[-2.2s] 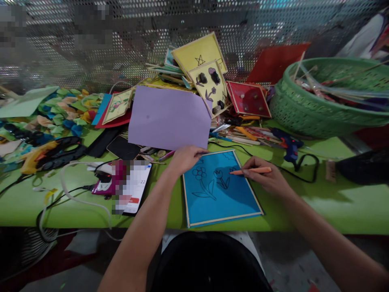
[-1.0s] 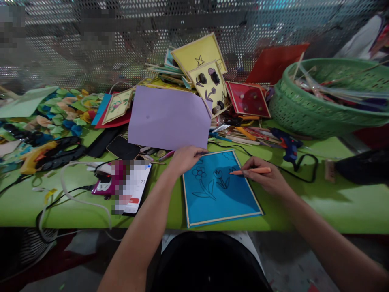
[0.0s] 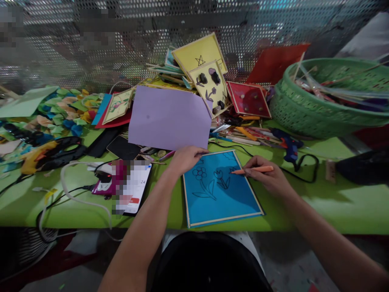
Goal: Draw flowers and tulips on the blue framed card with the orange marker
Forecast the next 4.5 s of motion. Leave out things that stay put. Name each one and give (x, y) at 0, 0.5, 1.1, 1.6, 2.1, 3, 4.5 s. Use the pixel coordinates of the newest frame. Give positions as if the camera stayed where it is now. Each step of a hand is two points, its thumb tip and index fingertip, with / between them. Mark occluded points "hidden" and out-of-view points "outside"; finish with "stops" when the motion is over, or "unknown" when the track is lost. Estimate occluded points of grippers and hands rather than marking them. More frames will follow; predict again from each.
orange marker: (252, 170) (252, 171) (250, 171) (251, 171) (252, 171) (255, 173) (260, 167)
right hand: (243, 168)/(247, 172) (242, 169)/(245, 172) (241, 170)/(244, 172) (241, 169)/(245, 173) (242, 169)/(247, 174) (244, 172)/(250, 176) (250, 164)/(253, 168)

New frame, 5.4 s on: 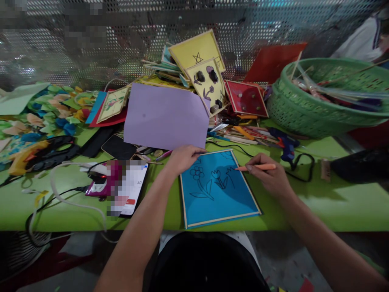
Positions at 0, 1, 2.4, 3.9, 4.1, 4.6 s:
orange marker: (255, 168) (258, 168) (258, 170) (260, 172) (261, 174) (262, 176)
right hand: (245, 165)/(250, 169) (248, 166)/(251, 169) (248, 167)/(251, 171) (249, 170)/(254, 175) (250, 171)/(256, 177) (250, 175)/(258, 180)

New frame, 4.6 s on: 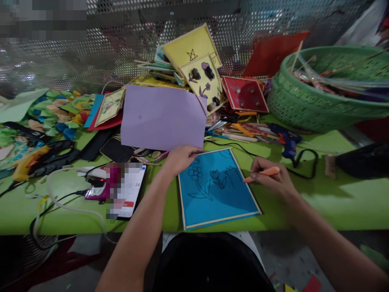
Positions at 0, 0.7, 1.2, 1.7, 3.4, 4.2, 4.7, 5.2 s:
orange marker: (261, 175) (263, 172) (258, 195) (258, 194) hidden (245, 158) stops
right hand: (249, 174)/(257, 179) (252, 170)/(251, 173) (249, 192)/(252, 194) (250, 191)/(252, 195) unknown

